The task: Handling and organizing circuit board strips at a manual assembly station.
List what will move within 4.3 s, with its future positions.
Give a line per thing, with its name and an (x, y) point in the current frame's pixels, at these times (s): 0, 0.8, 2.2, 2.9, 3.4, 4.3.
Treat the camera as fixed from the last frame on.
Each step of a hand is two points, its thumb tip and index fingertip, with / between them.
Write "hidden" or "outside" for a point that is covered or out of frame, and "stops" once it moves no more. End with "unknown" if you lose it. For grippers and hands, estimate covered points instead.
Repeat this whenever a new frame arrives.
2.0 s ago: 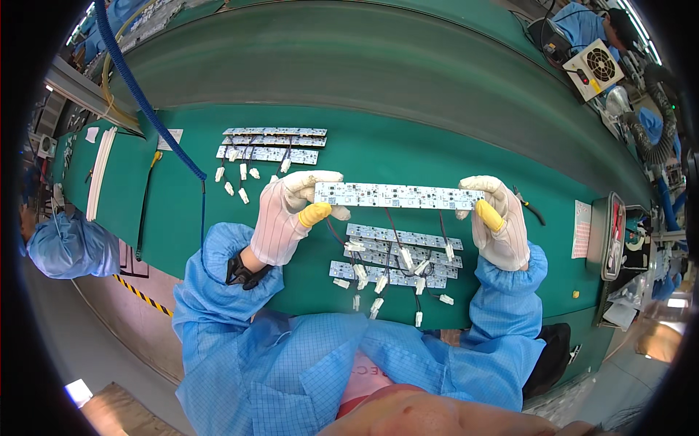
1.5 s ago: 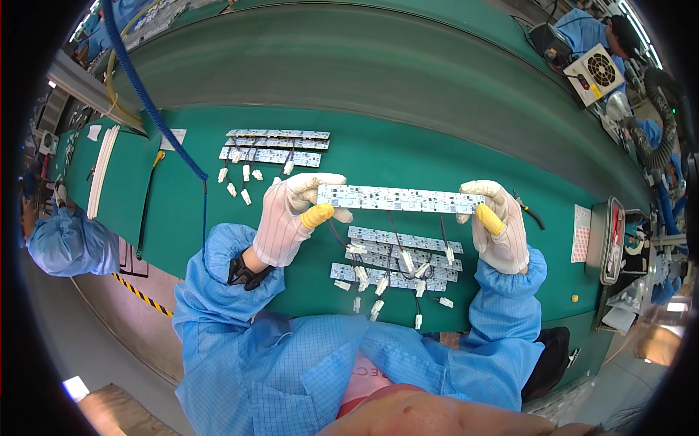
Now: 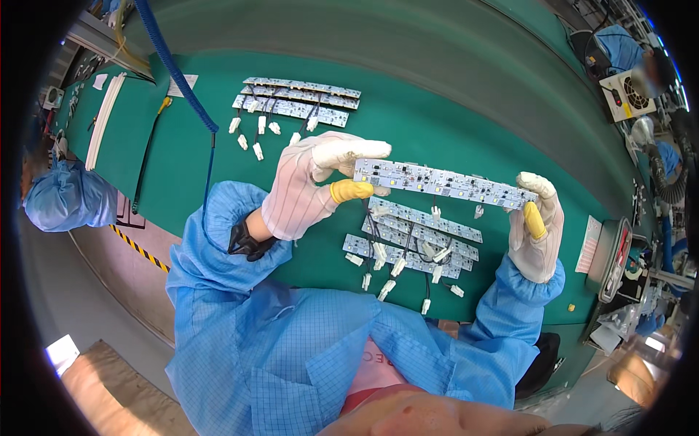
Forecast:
white LED circuit board strip with wires: (448, 183) (444, 187) (435, 185) (442, 187) (444, 188) (427, 180)
left hand: (371, 195)/(374, 152) (375, 211)/(382, 155) (357, 185)/(368, 137) (343, 168)/(352, 125) (339, 153)/(341, 107) (360, 194)/(374, 139)
right hand: (528, 200)/(522, 177) (518, 203)/(519, 178) (519, 221)/(522, 189) (531, 229)/(513, 195) (512, 230)/(512, 197) (512, 200)/(506, 183)

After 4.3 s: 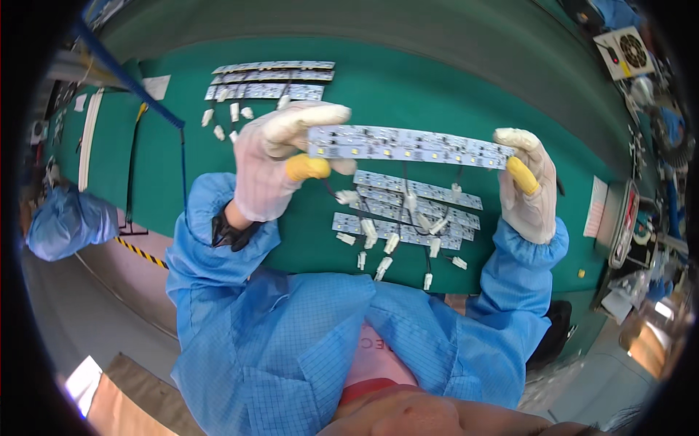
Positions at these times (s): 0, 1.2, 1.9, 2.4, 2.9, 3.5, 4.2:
white LED circuit board strip with wires: (408, 145) (414, 138) (400, 135) (412, 140) (406, 132) (276, 54) (277, 56)
white LED circuit board strip with wires: (419, 189) (419, 189) (419, 189) (419, 189) (419, 189) (419, 189) (416, 162)
left hand: (331, 168)/(342, 106) (318, 105)/(328, 81) (312, 145)/(333, 101) (306, 109)/(315, 96) (303, 108)/(328, 113) (219, 54)/(222, 40) (343, 156)/(381, 135)
right hand: (508, 160)/(501, 141) (523, 192)/(506, 147) (496, 152)/(488, 133) (515, 168)/(493, 164) (513, 151)/(492, 162) (463, 203)/(453, 167) (460, 202)/(488, 134)

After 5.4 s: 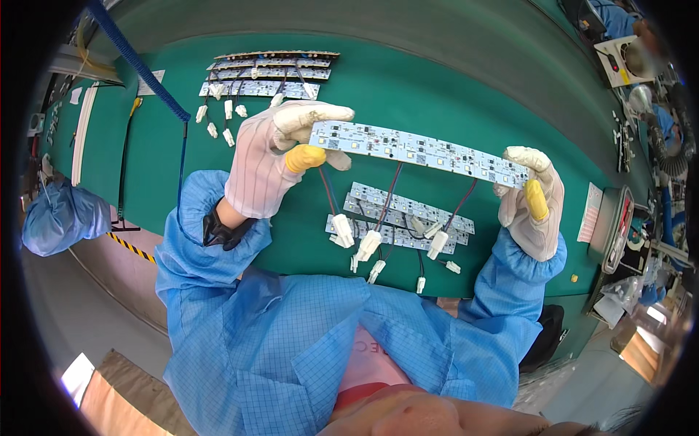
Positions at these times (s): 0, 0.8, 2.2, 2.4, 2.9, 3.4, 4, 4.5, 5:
white LED circuit board strip with wires: (421, 149) (403, 149) (406, 144) (406, 134) (407, 134) (395, 140) (410, 134) (398, 141) (412, 129)
left hand: (331, 162)/(340, 108) (314, 117)/(324, 90) (322, 154)/(342, 99) (327, 110)/(334, 81) (326, 130)/(337, 86) (319, 99)/(320, 78) (314, 110)/(324, 104) (288, 96)/(324, 107) (312, 107)/(347, 92)
right hand: (539, 186)/(511, 150) (514, 204)/(502, 165) (515, 178)/(497, 146) (511, 190)/(493, 152) (521, 180)/(498, 150) (513, 203)/(486, 159) (529, 177)/(495, 162) (527, 180)/(483, 182) (509, 167)/(498, 134)

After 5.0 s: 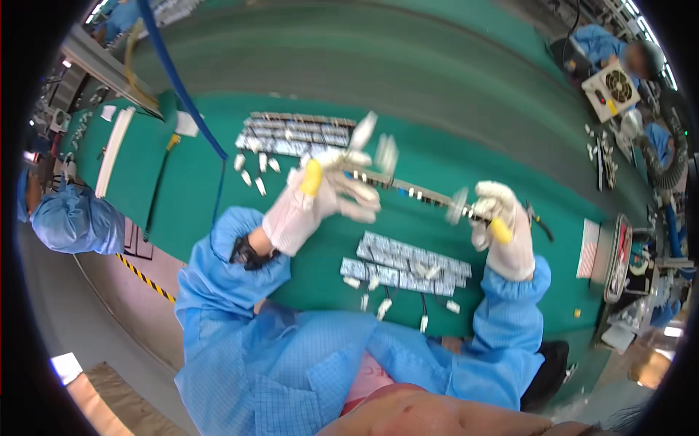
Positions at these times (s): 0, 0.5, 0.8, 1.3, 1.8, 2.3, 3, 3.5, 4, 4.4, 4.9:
white LED circuit board strip with wires: (413, 191) (303, 123) (307, 116) stops
white LED circuit board strip with wires: (417, 254) (417, 254) (417, 254) (417, 254) (417, 254) (417, 254) (417, 254) (401, 222) (432, 198) (420, 198) (416, 207)
left hand: (335, 172)/(361, 161) (258, 111)/(266, 106) (286, 121)/(297, 102) (410, 230)/(412, 226) (398, 242)/(402, 237) (375, 225)/(382, 225) (383, 239)/(388, 233) (354, 191)/(356, 192) (357, 185)/(357, 143) (348, 194)/(351, 170) (359, 223)/(365, 185)
right hand: (490, 214)/(481, 188) (476, 232)/(468, 199) (450, 265)/(438, 232) (466, 256)/(444, 234) (448, 259)/(438, 239) (504, 285)/(525, 275) (498, 283)/(512, 273) (428, 250)/(416, 223) (485, 211)/(470, 187) (481, 205)/(477, 183) (494, 210)/(485, 196)

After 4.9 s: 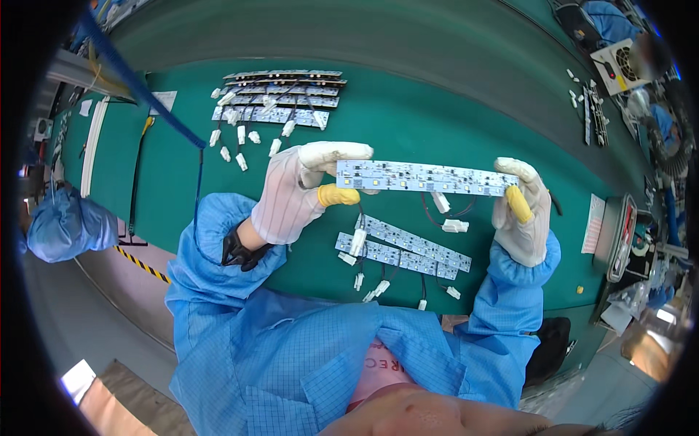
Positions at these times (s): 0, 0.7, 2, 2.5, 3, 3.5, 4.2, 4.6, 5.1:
white LED circuit board strip with wires: (426, 178) (427, 181) (435, 179) (435, 185) (439, 177) (449, 146) (466, 169) (469, 163) (468, 158)
left hand: (357, 201)/(363, 150) (343, 189)/(349, 138) (327, 153)/(328, 115) (312, 162)/(310, 110) (335, 167)/(328, 120) (370, 159)/(367, 115) (388, 195)/(379, 130) (369, 166)/(378, 150) (344, 161)/(371, 151)
right hand: (512, 183)/(501, 164) (511, 208)/(504, 178) (516, 230)/(493, 178) (515, 243)/(501, 181) (505, 214)/(491, 170) (623, 259)/(628, 256) (623, 245)/(625, 240) (615, 251)/(622, 249) (632, 273)/(635, 267)

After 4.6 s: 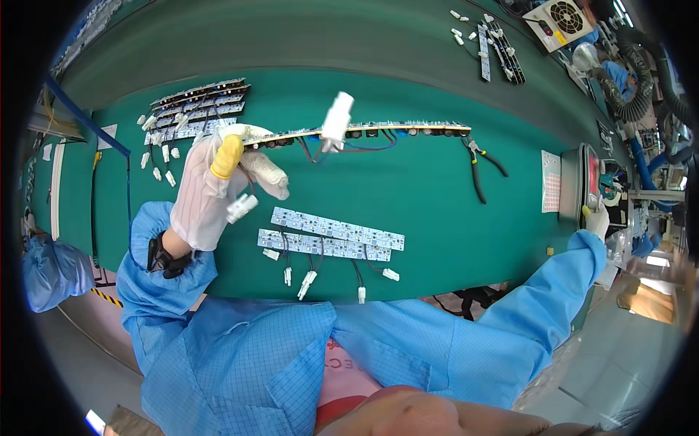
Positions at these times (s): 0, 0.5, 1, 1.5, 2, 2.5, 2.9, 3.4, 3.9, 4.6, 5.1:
white LED circuit board strip with wires: (352, 131) (351, 127) (331, 117) (328, 104) (356, 63) (352, 68) (350, 68) (350, 67) (348, 68) (348, 60) (343, 116)
pink-handled brush: hidden hidden (592, 229) (591, 243) (508, 97) (404, 92) (421, 79) (401, 92) (394, 94) (449, 70) (601, 191)
left hand: (243, 155)/(266, 141) (215, 154)/(263, 144) (248, 162)/(251, 117) (252, 151)/(246, 105) (318, 85)/(316, 73) (324, 83)/(323, 75) (325, 83)/(322, 76) (324, 82)/(321, 75) (321, 82)/(319, 75) (317, 88)/(312, 74) (262, 141)/(270, 109)
right hand: (584, 206)/(591, 202) (608, 224)/(609, 218) (594, 231)/(593, 226) (598, 243)/(595, 234) (525, 138)/(523, 102) (440, 119)/(420, 87) (444, 116)/(427, 82) (439, 119)/(417, 85) (438, 119)/(414, 88) (471, 102)/(460, 71) (591, 190)/(596, 192)

